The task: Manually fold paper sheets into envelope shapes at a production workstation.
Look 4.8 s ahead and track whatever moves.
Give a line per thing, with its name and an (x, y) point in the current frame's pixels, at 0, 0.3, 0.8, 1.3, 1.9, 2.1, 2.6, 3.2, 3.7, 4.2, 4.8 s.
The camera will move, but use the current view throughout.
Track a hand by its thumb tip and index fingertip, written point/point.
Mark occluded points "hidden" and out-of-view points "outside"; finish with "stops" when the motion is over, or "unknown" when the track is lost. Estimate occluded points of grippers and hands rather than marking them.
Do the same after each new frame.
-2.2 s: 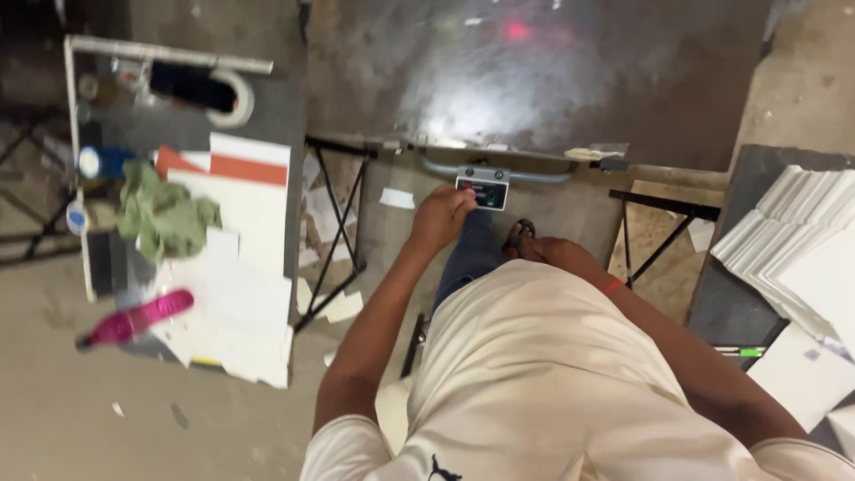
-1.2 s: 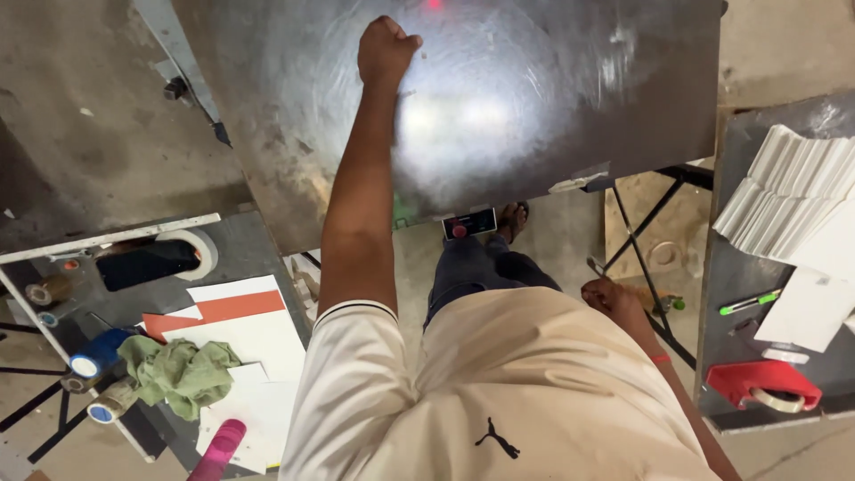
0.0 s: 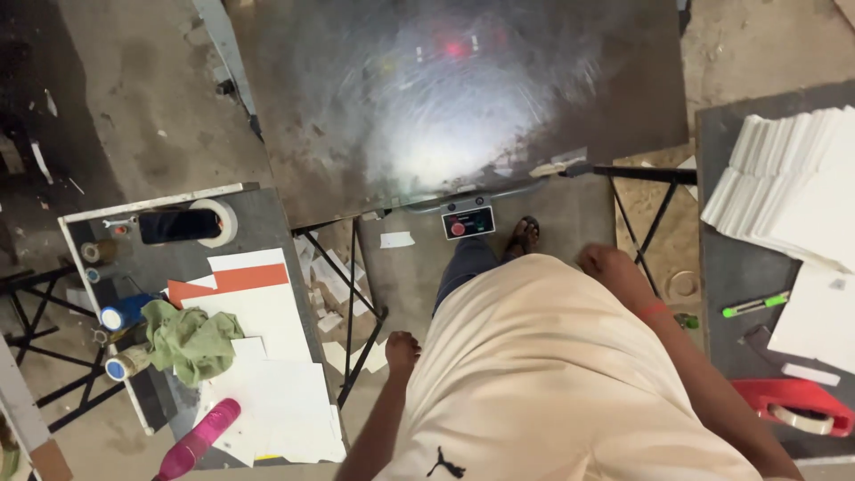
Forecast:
white die-cut envelope sheet: (819, 207) (819, 207) (819, 207) (819, 207) (808, 205) (796, 194) (789, 199) (658, 192) (606, 213) (613, 231) (607, 227)
left hand: (410, 329)/(414, 332) (423, 308)/(427, 310) (443, 362)/(455, 354) (442, 325)/(443, 321) (472, 270)/(474, 271) (446, 265)/(447, 265) (477, 239)/(469, 252) (641, 204)/(646, 208) (607, 240)/(601, 218) (613, 258)/(605, 242) (604, 250)/(595, 234)
right hand: (581, 264)/(585, 262) (577, 269)/(584, 271) outside (737, 249)/(811, 215) (722, 243)/(781, 225) (727, 235)/(776, 219) (744, 241)/(750, 224) (685, 257)/(693, 238) (789, 324)/(780, 321) (728, 301)/(719, 297) (774, 315)/(762, 315)

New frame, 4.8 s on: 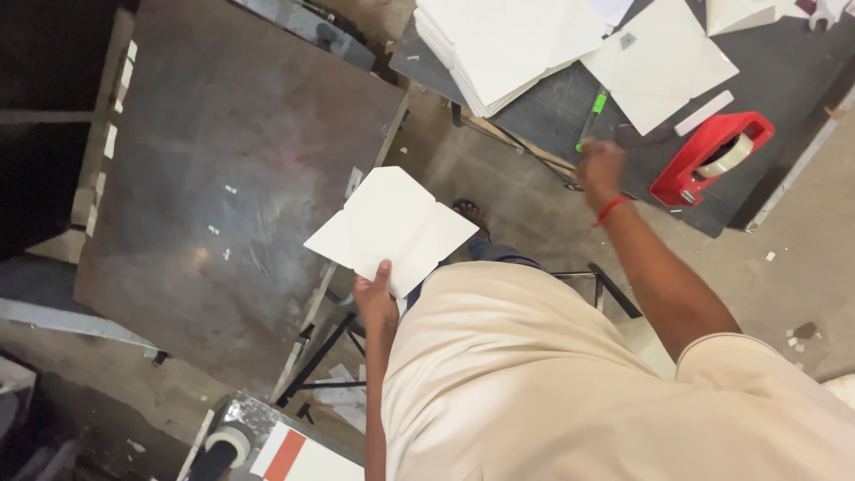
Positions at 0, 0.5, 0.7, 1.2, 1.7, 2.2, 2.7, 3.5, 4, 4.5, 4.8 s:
white die-cut envelope sheet: (390, 231) (279, 316) (239, 351) (114, 340) (110, 315) (104, 309) (109, 303) (113, 301) (115, 298) (129, 268) (154, 250)
left hand: (388, 263)/(378, 252) (346, 295)/(343, 288) (326, 323)/(328, 317) (241, 311)/(245, 314) (238, 295)/(232, 297) (235, 294)/(220, 294) (239, 291)/(220, 282) (241, 292)/(222, 281) (241, 287)/(227, 279) (220, 275)/(221, 273) (221, 268)/(220, 275)
right hand: (586, 145)/(579, 153) (388, 254)/(384, 244) (355, 268)/(350, 261) (264, 251)/(261, 243) (259, 242)/(253, 231) (254, 237)/(245, 224) (253, 235)/(240, 222) (253, 234)/(243, 222) (254, 232)/(242, 222) (247, 251)/(231, 244) (255, 255)/(231, 244)

